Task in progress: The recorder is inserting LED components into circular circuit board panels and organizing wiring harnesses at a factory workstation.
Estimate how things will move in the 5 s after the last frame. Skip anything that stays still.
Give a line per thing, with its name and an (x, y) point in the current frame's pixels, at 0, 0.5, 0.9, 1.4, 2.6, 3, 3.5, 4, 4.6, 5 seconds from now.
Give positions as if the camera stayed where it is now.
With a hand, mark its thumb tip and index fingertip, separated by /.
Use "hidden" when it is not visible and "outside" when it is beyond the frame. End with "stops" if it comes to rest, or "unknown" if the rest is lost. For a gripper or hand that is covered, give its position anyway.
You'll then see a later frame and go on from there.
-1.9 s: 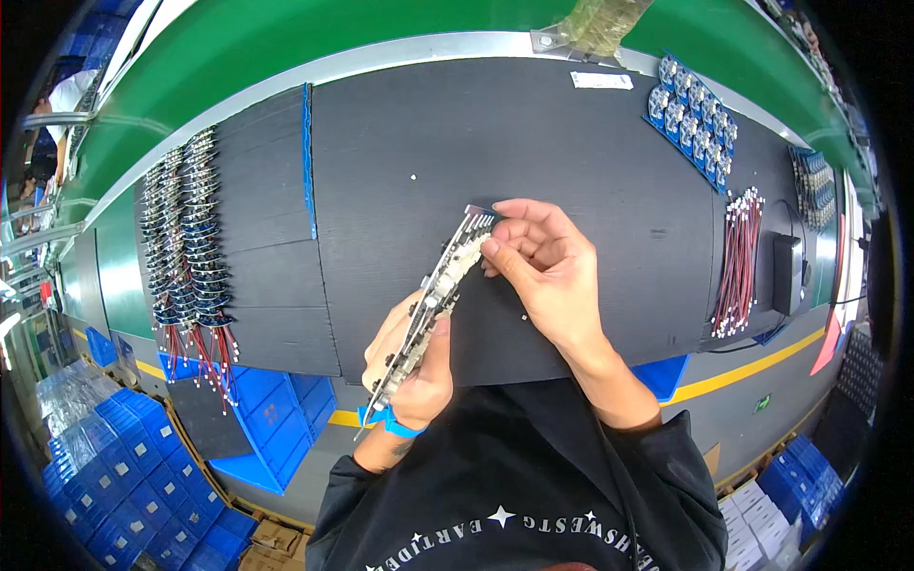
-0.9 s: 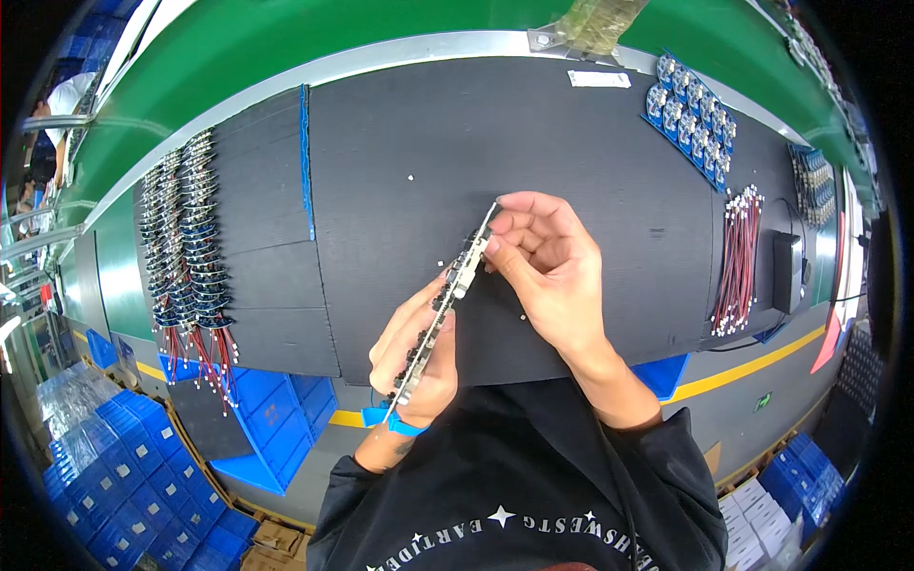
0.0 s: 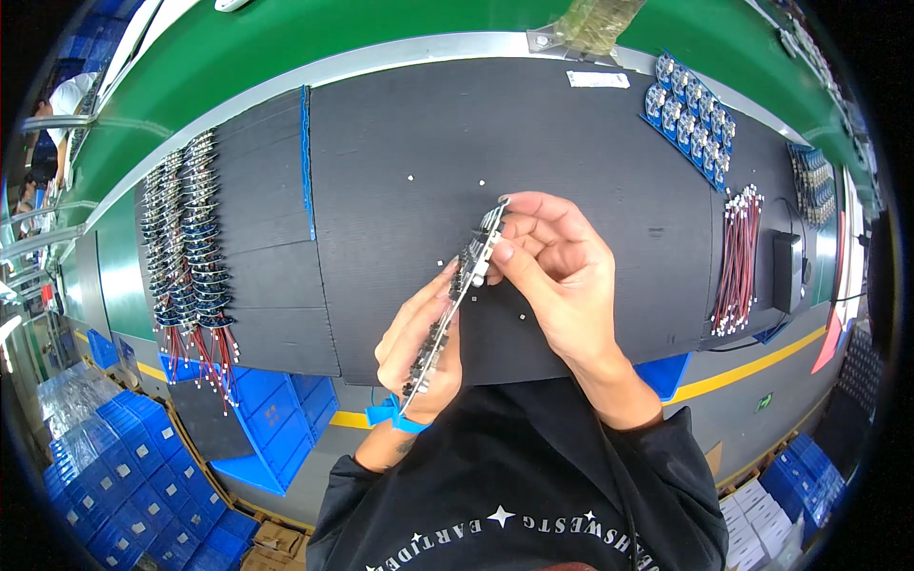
blue circuit board panel: (457, 295) (407, 277) (504, 258) (668, 243) stops
blue circuit board panel: (693, 120) (693, 120) (693, 120) (693, 120) (444, 251) (447, 257) (504, 275) (462, 258) (477, 260) (483, 252)
left hand: (451, 307)/(442, 295) (420, 311)/(393, 295) (517, 337)/(486, 279) (574, 325)/(591, 278) (494, 320)/(441, 254) (480, 315)/(468, 280) (476, 318)/(469, 266) (453, 307)/(452, 265) (452, 303)/(451, 258) (452, 295)/(449, 251)
right hand: (495, 250)/(506, 199) (528, 229)/(537, 189) (583, 245)/(596, 192) (745, 156)/(765, 164) (526, 281)/(533, 286) (508, 287)/(520, 278) (489, 283)/(493, 282) (471, 286)/(467, 283) (484, 295)/(487, 287) (468, 293)/(462, 290)

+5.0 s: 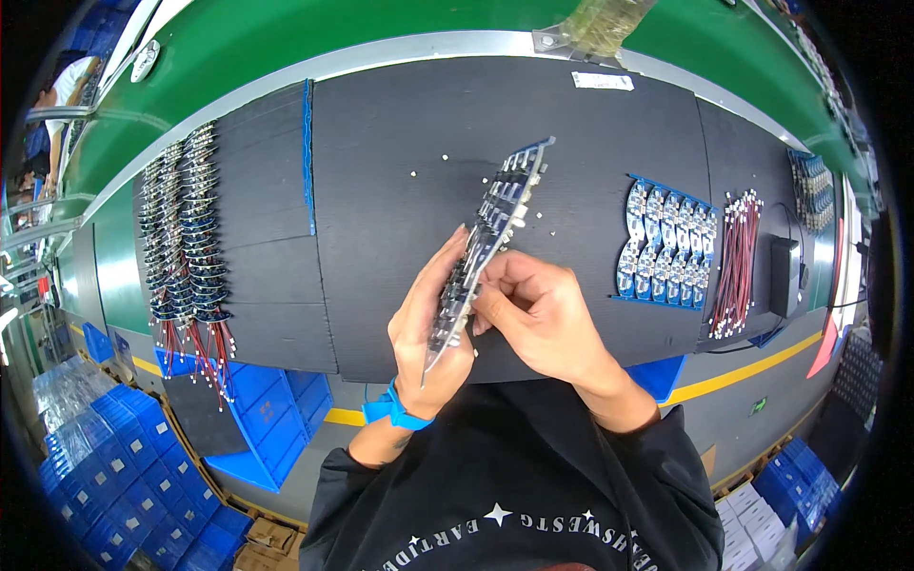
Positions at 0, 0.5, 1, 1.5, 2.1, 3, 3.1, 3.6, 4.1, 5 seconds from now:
blue circuit board panel: (486, 250) (485, 247) (469, 232) (385, 244) (435, 286) (437, 301) (447, 301) (442, 294) (443, 289) (456, 290)
left hand: (453, 293)/(451, 249) (458, 293)/(449, 245) (483, 295)/(446, 236) (382, 281)/(351, 250) (434, 307)/(417, 292) (438, 303)/(419, 307) (445, 303)/(430, 299) (440, 301)/(420, 306) (430, 300)/(417, 281) (442, 287)/(427, 274)
right hand: (470, 291)/(464, 288) (478, 300)/(469, 289) (478, 311)/(467, 300) (498, 256)/(498, 252) (502, 250)/(511, 269) (484, 246)/(481, 249) (487, 248)/(485, 252) (480, 257)/(477, 253) (492, 259)/(485, 250) (490, 267)/(482, 261)

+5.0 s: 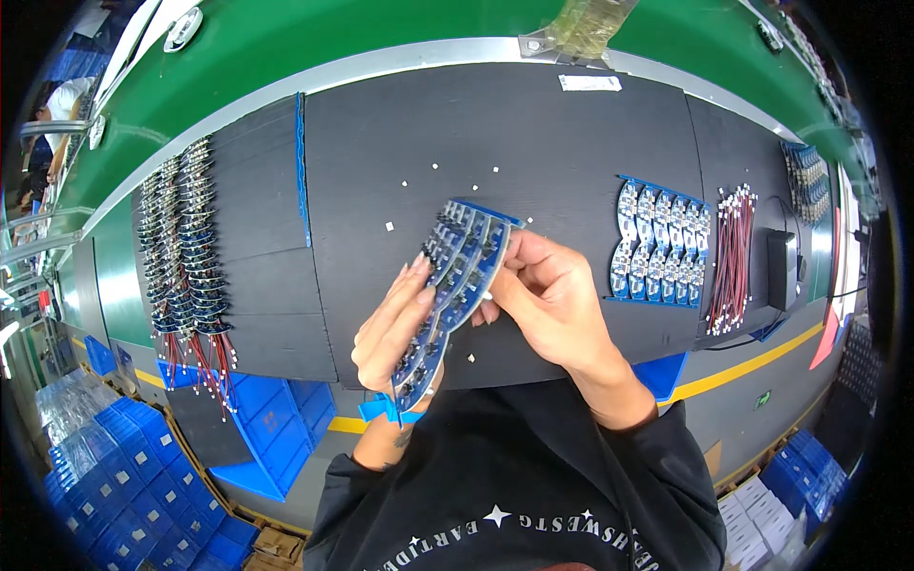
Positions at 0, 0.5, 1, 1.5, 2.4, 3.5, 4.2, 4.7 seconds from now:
blue circuit board panel: (448, 297) (449, 291) (275, 296) (285, 297) (406, 333) (426, 317) (425, 317) (419, 313)
left hand: (435, 294)/(420, 282) (437, 303)/(422, 273) (288, 319)/(264, 310) (289, 334)/(264, 311) (418, 357)/(404, 340) (427, 339)/(410, 322) (422, 336)/(407, 316) (415, 330)/(403, 313)
right hand: (480, 273)/(473, 268) (502, 262)/(484, 261) (412, 388)/(384, 344) (416, 225)/(407, 173) (473, 264)/(481, 236) (453, 262)/(468, 208) (452, 252)/(465, 202) (455, 264)/(461, 216)

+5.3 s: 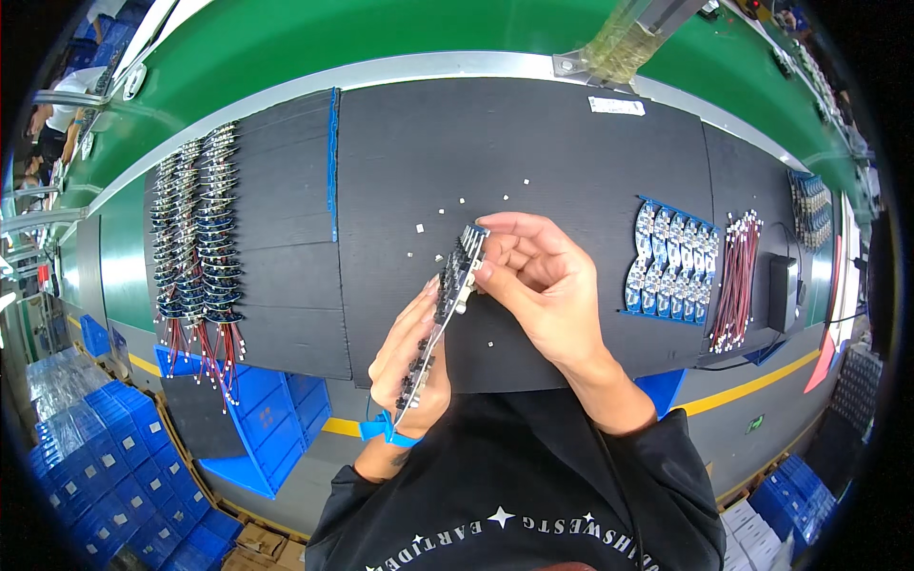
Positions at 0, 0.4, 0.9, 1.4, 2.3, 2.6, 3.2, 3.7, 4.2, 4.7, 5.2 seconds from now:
blue circuit board panel: (447, 314) (452, 311) (456, 307) (452, 283) (416, 288) (435, 297) (435, 295) (430, 289) (442, 296) stops
left hand: (437, 327)/(431, 316) (441, 327)/(432, 306) (440, 325)/(439, 302) (435, 313)/(425, 291) (438, 341)/(413, 299) (444, 344)/(426, 311) (444, 339)/(434, 311) (447, 339)/(433, 314) (448, 338)/(432, 307) (448, 331)/(431, 293) (447, 326)/(427, 290)
right hand: (478, 272)/(484, 216) (484, 264)/(494, 209) (494, 271)/(497, 209) (513, 256)/(515, 201) (475, 303)/(485, 256) (476, 292)/(489, 245) (475, 292)/(491, 240) (477, 294)/(487, 245) (467, 308)/(478, 252) (463, 312)/(475, 252) (461, 310)/(472, 248)

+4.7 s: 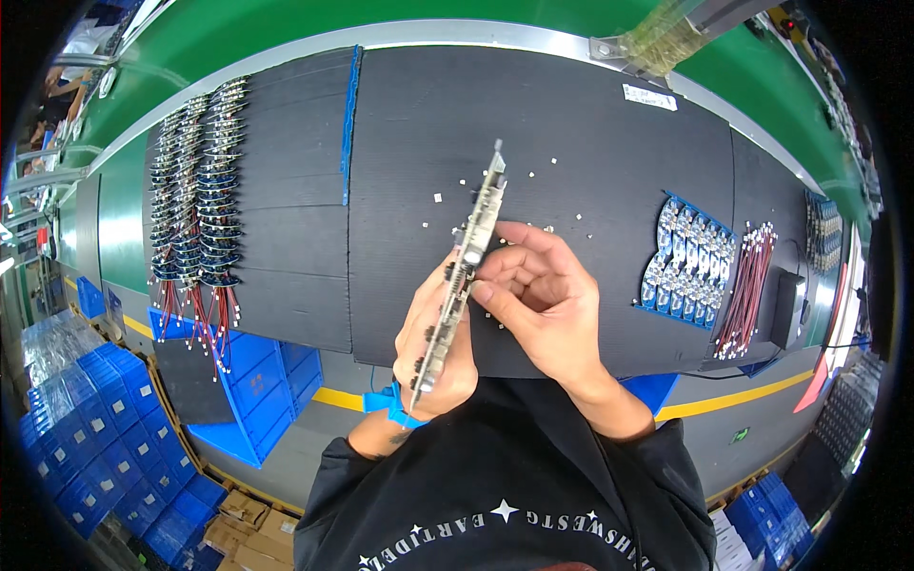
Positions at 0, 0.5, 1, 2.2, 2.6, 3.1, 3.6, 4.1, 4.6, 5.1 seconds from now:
blue circuit board panel: (463, 268) (461, 265) (474, 267) (480, 248) (489, 252) (490, 253) (463, 251) (503, 253) (608, 259) (700, 267)
left hand: (460, 309)/(447, 267) (460, 303)/(443, 263) (462, 307)/(461, 267) (467, 309)/(462, 251) (481, 299)/(462, 246) (476, 302)/(464, 246) (453, 296)/(450, 251) (480, 306)/(468, 256) (576, 359)/(573, 267) (640, 319)/(653, 255)
right hand: (480, 290)/(498, 227) (478, 288)/(495, 223) (477, 297)/(496, 227) (500, 304)/(508, 237) (500, 322)/(509, 247) (501, 307)/(508, 235) (474, 287)/(482, 230) (512, 294)/(510, 197) (667, 244)/(675, 213) (738, 274)/(751, 256)

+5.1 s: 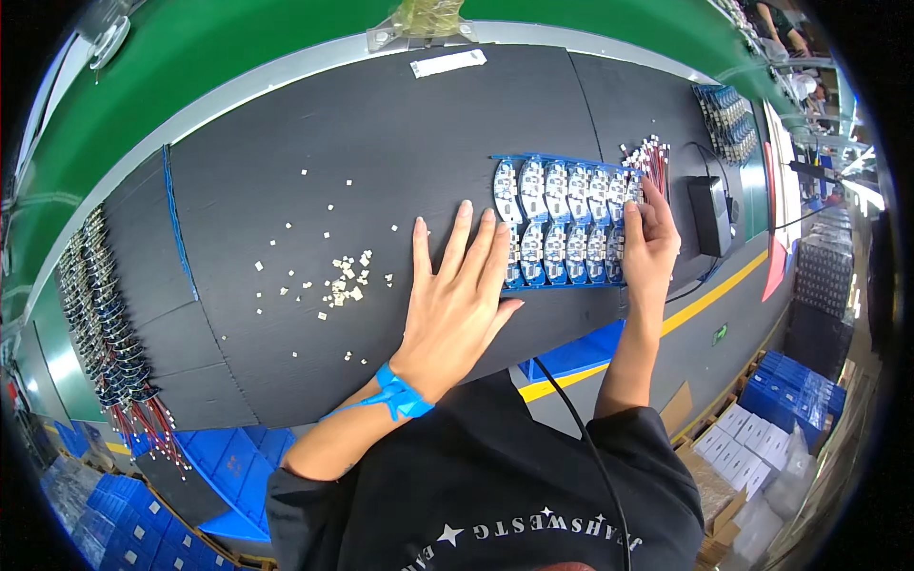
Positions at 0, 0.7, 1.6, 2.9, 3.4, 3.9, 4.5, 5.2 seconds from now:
blue circuit board panel: (564, 223) (541, 210) stops
blue circuit board panel: hidden hidden (734, 123) (262, 280) (332, 323) (332, 299) (264, 286) (270, 277)
left hand: (516, 301)/(502, 231) (491, 301)/(486, 261) (385, 363)/(322, 290) (312, 369)/(258, 296) (325, 367)/(289, 335) (324, 345)/(308, 316) (311, 336)/(291, 305) (310, 336)/(291, 301)
right hand: (629, 205)/(640, 180) (593, 191)/(612, 164) (756, 144)/(754, 148) (394, 252)/(405, 209) (357, 312)/(368, 319) (333, 324)/(340, 320) (341, 318)/(345, 315) (329, 334)/(336, 326)

